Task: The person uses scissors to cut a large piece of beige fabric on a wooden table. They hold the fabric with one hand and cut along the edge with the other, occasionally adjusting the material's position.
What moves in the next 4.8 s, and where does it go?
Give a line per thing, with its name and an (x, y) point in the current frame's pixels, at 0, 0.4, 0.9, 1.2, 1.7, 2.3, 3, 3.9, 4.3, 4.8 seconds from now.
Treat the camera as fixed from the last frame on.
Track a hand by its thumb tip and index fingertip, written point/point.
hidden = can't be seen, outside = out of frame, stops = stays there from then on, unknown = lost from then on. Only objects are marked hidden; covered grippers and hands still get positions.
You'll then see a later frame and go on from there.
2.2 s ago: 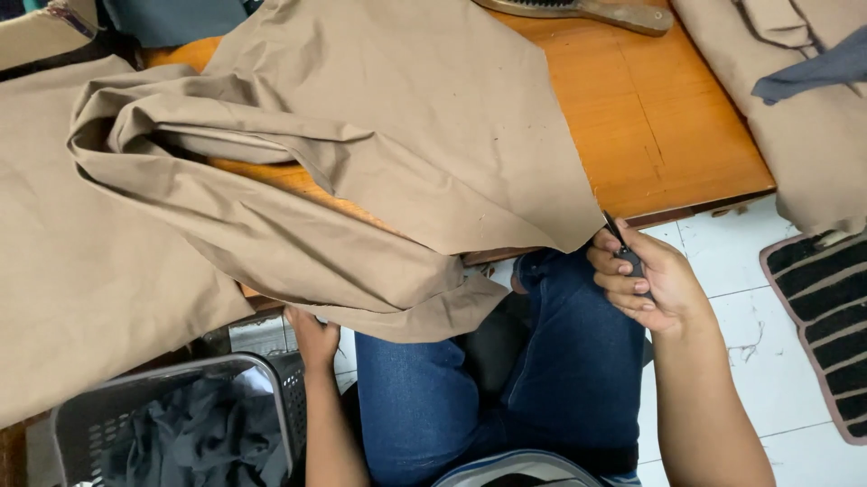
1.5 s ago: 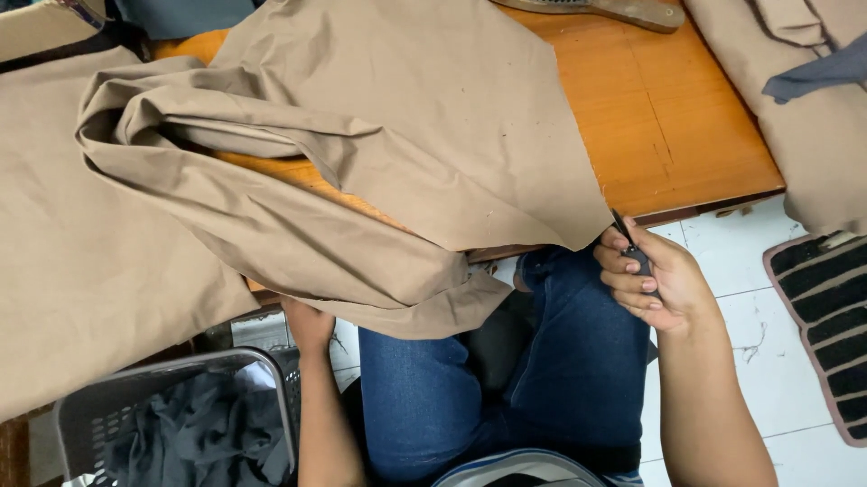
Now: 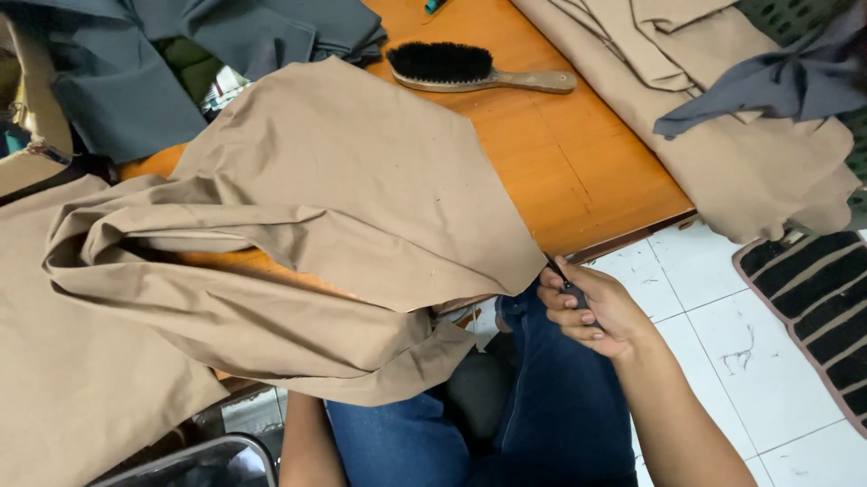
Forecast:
small black thread snips: (570, 288) (573, 293) (573, 293) (580, 303) (580, 342) (562, 361) (558, 360) (557, 367) stops
large cut piece of beige fabric: (325, 223) (325, 223) (325, 223) (325, 223) (322, 242) stops
left hand: (219, 408)/(208, 405) (249, 393)/(240, 390) (502, 402)/(502, 382) (545, 317)/(541, 301) (532, 291)/(539, 306) (529, 338)/(536, 340) (538, 326)/(517, 312) (539, 338)/(522, 321) stops
right hand: (559, 255)/(558, 279) (561, 258)/(560, 285) (560, 263)/(565, 291) (569, 273)/(555, 299) (579, 309)/(554, 322) (562, 331)/(548, 364) (557, 328)/(545, 360) stops

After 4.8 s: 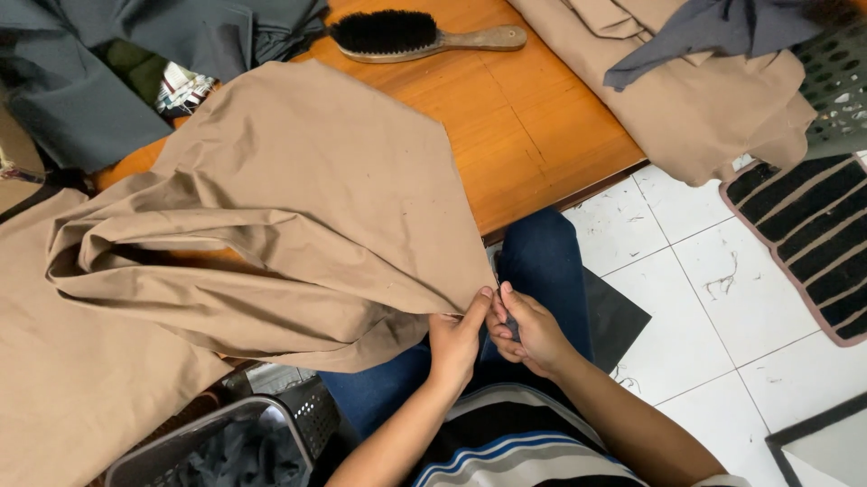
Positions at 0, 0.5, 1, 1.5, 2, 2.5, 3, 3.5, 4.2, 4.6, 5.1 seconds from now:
left hand: (496, 293)/(482, 278) (483, 284)/(490, 293) (486, 287)/(491, 296) (487, 290)/(487, 289) (473, 278)/(465, 271) (477, 283)/(450, 275) (479, 282)/(448, 277) (479, 288)/(451, 279) (479, 282)/(446, 277) (480, 282)/(448, 280) (471, 298)/(469, 285)
right hand: (504, 280)/(500, 316) (502, 275)/(496, 311) (500, 275)/(495, 312) (500, 275)/(495, 312) (501, 274)/(495, 312) (498, 272)/(491, 304) (495, 273)/(476, 303) (497, 273)/(484, 306) (497, 269)/(490, 302) (493, 262)/(482, 300) (494, 262)/(473, 296)

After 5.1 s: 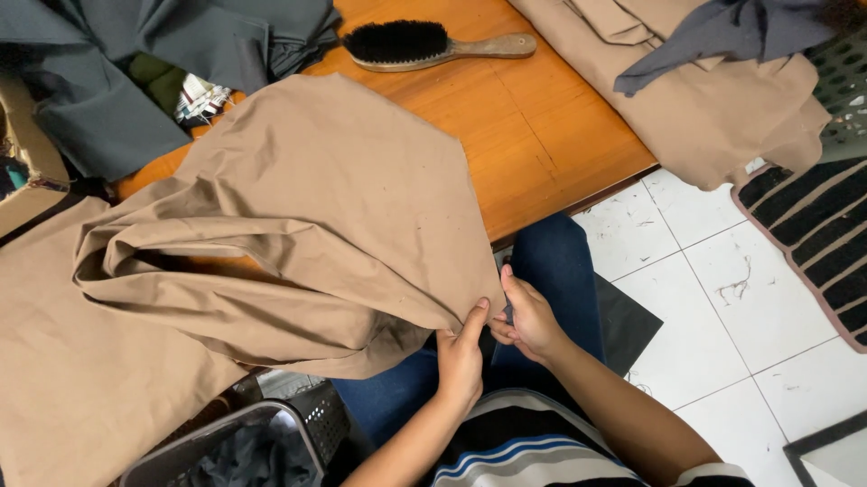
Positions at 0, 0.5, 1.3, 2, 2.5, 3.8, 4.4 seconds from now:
small black thread snips: (509, 308) (509, 307) (505, 297) stops
left hand: (483, 302)/(481, 289) (481, 304)/(473, 286) (476, 308)/(468, 294) (478, 311)/(471, 298) (478, 315)/(476, 311) (478, 319)/(478, 321) (478, 324)/(478, 336)
right hand: (505, 266)/(485, 300) (506, 265)/(477, 293) (502, 259)/(476, 285) (502, 259)/(473, 284) (501, 254)/(475, 280) (497, 255)/(479, 283) (500, 255)/(466, 270)

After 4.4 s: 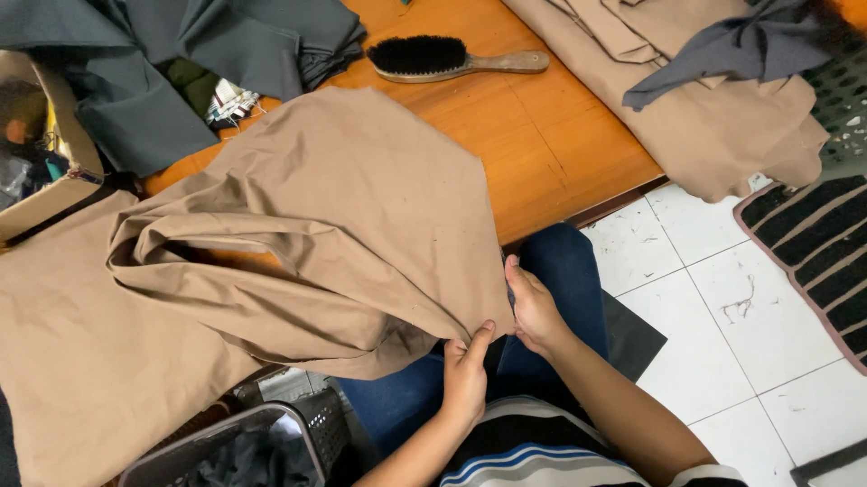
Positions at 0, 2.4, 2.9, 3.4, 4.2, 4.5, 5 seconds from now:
small black thread snips: (512, 294) (549, 324) (478, 210) (485, 203) (508, 190) (426, 167) (432, 96)
large cut piece of beige fabric: (328, 242) (340, 260) (302, 253) (222, 172) (247, 168) (246, 187) (246, 195)
right hand: (511, 257)/(478, 273) (520, 309)/(531, 320) (463, 211)/(470, 184) (471, 192)/(474, 185) (485, 187)/(493, 173) (399, 174)/(421, 166) (436, 109)/(447, 103)

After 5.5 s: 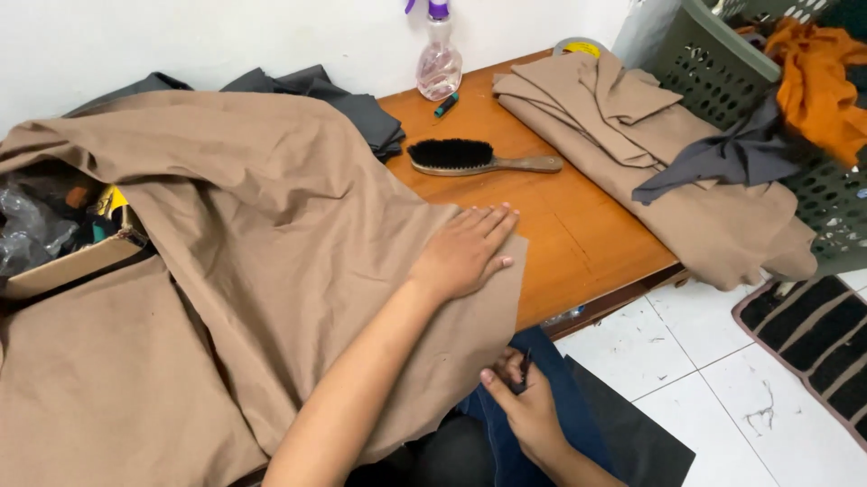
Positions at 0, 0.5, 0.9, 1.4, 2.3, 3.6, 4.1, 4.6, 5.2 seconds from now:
small black thread snips: (523, 371) (486, 233) (372, 193) (396, 196) (389, 215) (378, 235) stops
large cut piece of beige fabric: (291, 264) (291, 237) (242, 227) stops
left hand: (506, 262)/(506, 220) (313, 183)/(313, 202) (236, 191)/(260, 186) (293, 194)/(281, 172) (319, 222)/(304, 189) (328, 238)/(307, 192) (331, 236)/(310, 193) stops
right hand: (492, 368)/(520, 383) (450, 267)/(487, 250) (351, 230)/(384, 206) (362, 230)/(401, 213) (359, 239)/(393, 232) (377, 227)/(370, 257) (378, 226)/(372, 259) (389, 229)/(378, 260) (374, 225)/(367, 256)

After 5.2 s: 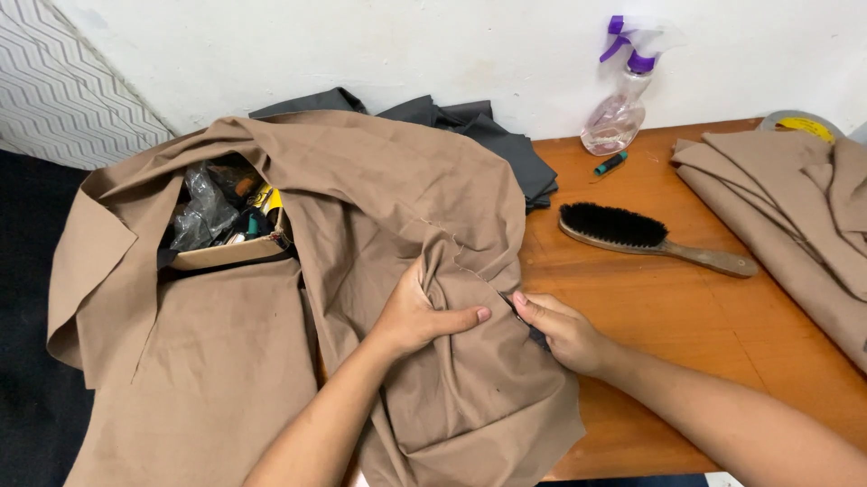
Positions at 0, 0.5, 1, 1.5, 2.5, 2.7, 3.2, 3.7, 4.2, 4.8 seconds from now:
small black thread snips: (523, 315) (524, 322) (523, 321) (528, 327) (529, 336) stops
left hand: (475, 312)/(462, 256) (486, 316)/(472, 259) (470, 294)/(457, 250) (478, 301)/(462, 249) (496, 318)/(480, 258) (496, 319)/(480, 260) (496, 319)/(479, 260) (495, 314)/(477, 253) stops

